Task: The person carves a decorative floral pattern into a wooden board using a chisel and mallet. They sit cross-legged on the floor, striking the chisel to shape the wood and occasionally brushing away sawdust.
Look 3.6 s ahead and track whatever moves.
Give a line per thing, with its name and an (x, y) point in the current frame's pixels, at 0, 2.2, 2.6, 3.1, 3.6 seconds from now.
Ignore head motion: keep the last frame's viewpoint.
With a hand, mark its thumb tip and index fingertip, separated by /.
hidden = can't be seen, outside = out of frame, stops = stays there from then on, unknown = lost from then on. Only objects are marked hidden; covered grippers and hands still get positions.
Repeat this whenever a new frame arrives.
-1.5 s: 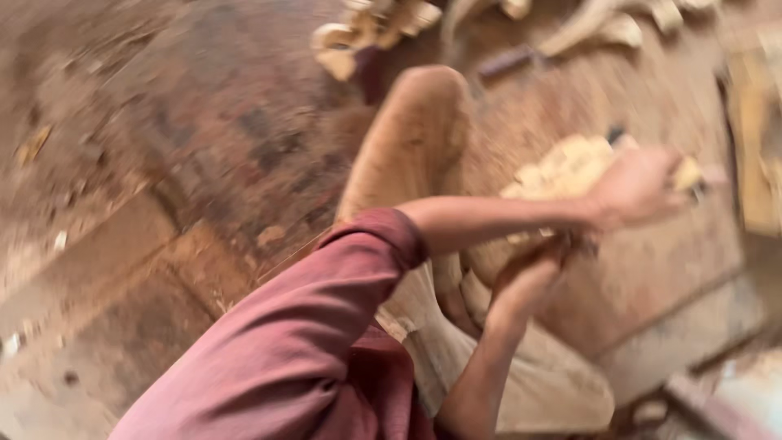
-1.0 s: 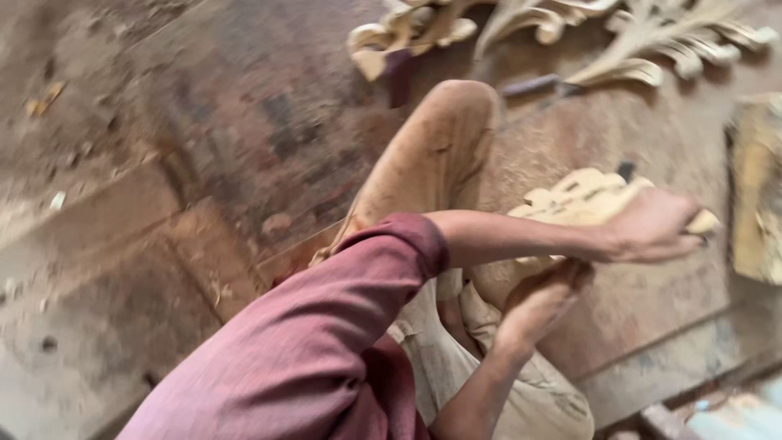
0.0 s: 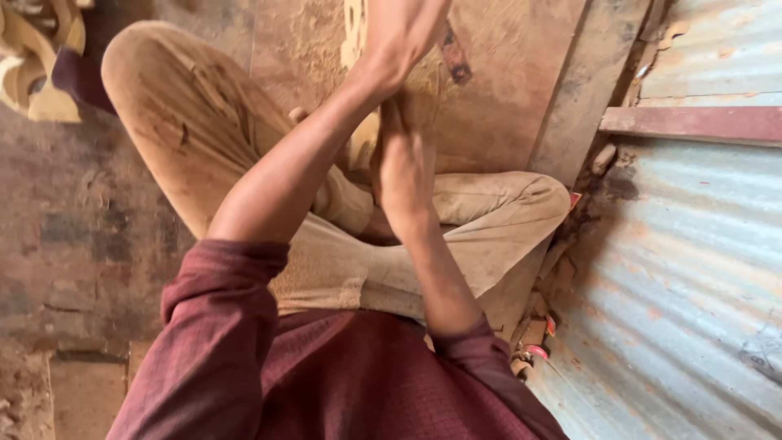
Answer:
carved wooden floral panel: (358, 43) (419, 83) (417, 89) (394, 58) (377, 63)
small folded maroon sandpaper: hidden (451, 171) (478, 188) (407, 156) (410, 176)
left hand: outside/(431, 4) outside/(379, 10) outside/(359, 14) (309, 5)/(310, 12) (354, 225)/(351, 218)
right hand: (389, 128)/(383, 94) (442, 192)/(452, 164) (473, 199)/(484, 174) (391, 141)/(385, 144) (404, 181)/(405, 169)

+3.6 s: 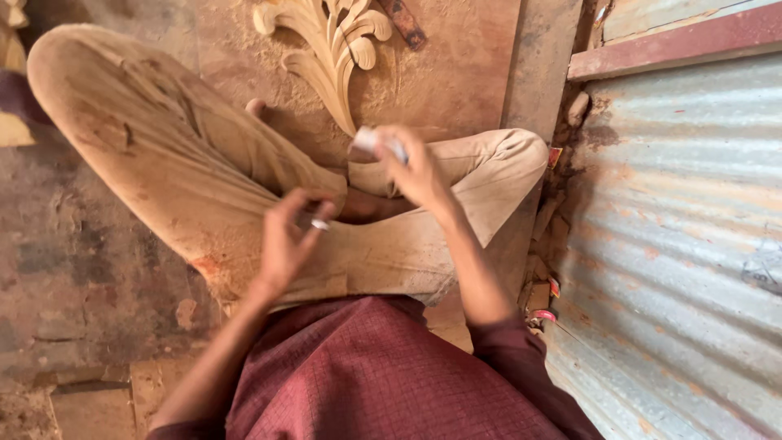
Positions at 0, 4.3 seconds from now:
carved wooden floral panel: (328, 31) (304, 7)
small folded maroon sandpaper: (381, 145) (324, 113)
left hand: (328, 201)/(325, 193) (315, 10)/(287, 10)
right hand: (375, 151)/(375, 140) (316, 122)/(336, 132)

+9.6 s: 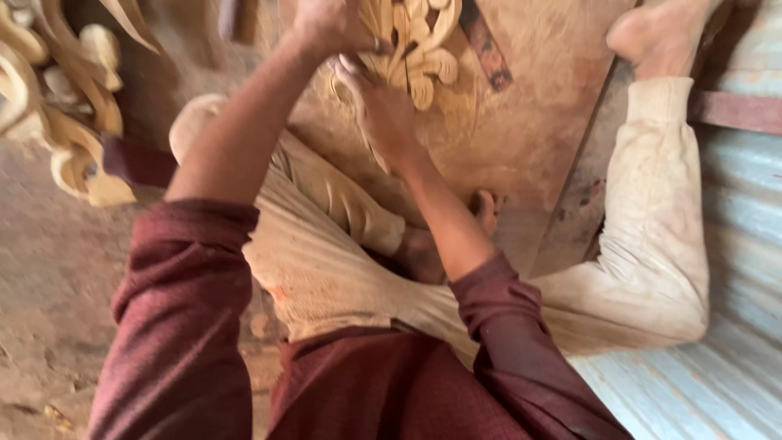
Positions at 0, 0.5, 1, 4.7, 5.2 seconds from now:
small folded maroon sandpaper: (348, 64) (341, 67) (334, 74) (391, 88) (381, 134)
right hand: (371, 107)/(348, 79) (361, 102)/(339, 69) (345, 97)/(325, 64) (388, 147)/(388, 106) (383, 155)/(387, 117)

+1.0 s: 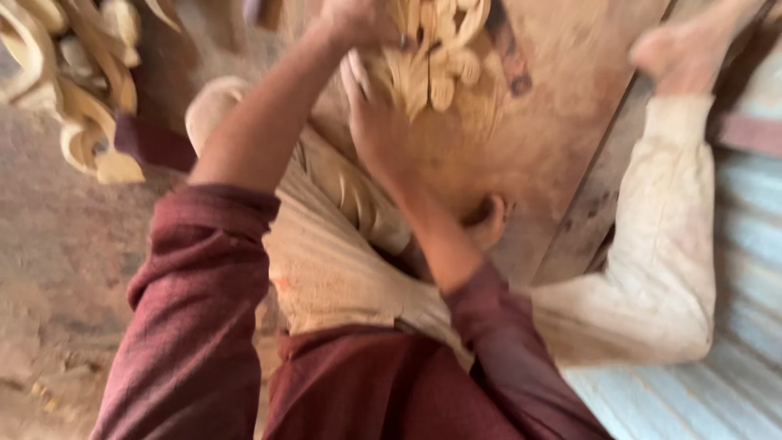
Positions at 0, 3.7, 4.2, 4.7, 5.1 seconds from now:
carved wooden floral panel: (418, 43) (421, 54) (421, 49) (413, 64) (419, 57)
small folded maroon sandpaper: (356, 67) (410, 86) (396, 131) (409, 111) (400, 137)
left hand: (418, 47)/(391, 13) (415, 50)/(388, 37) (414, 46)/(391, 30) (414, 53)/(388, 44) (416, 56)/(388, 48)
right hand: (364, 92)/(347, 57) (402, 145)/(406, 103) (396, 152)/(404, 115) (403, 141)/(406, 100) (402, 150)/(408, 116)

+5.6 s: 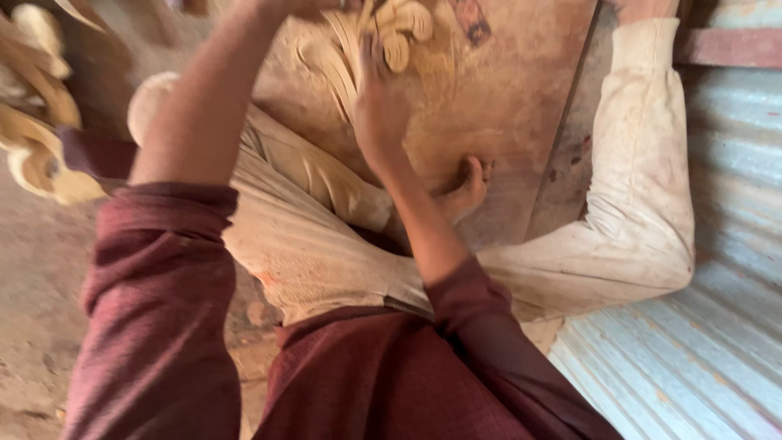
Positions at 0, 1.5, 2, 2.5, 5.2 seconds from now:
small folded maroon sandpaper: (370, 44) (359, 112) (372, 42) (371, 118) (367, 99)
left hand: (361, 6)/(330, 10) (362, 7)/outside unknown

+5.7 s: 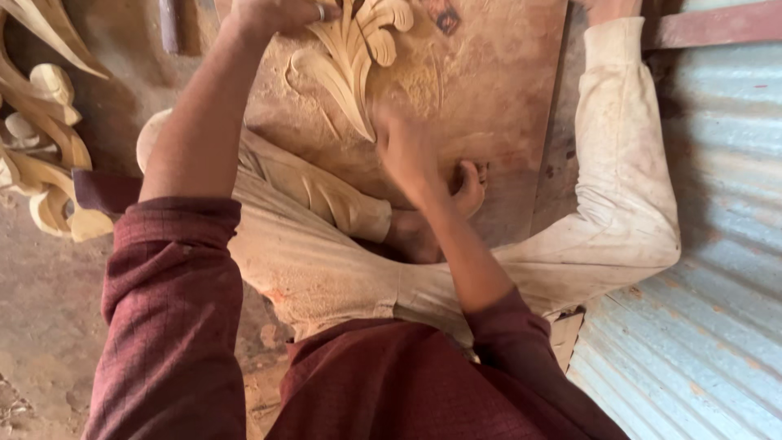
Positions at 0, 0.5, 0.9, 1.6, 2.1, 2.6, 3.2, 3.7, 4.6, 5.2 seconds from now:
carved wooden floral panel: (348, 27) (352, 23) (343, 30) (322, 10) (334, 46) (334, 46) (334, 46) (339, 59) (391, 85) (390, 79)
small folded maroon sandpaper: (375, 148) (391, 181) (428, 136) (443, 146) (521, 53) (465, 36) (407, 17) (375, 78) (398, 116) (400, 112)
left hand: (342, 10)/outside (338, 57)/(314, 7) (390, 160)/(387, 101) (365, 164)/(353, 141) (377, 141)/(353, 103) (382, 190)/(357, 153) (314, 211)/(264, 163) (335, 147)/(297, 88) (388, 206)/(387, 163) (386, 211)/(403, 175)
right hand: (379, 116)/(370, 96) (392, 188)/(384, 173) (429, 149)/(429, 128) (448, 155)/(450, 128) (527, 55)/(536, 17) outside (384, 22)/outside (372, 96)/(371, 68) (388, 116)/(399, 103) (388, 116)/(412, 119)

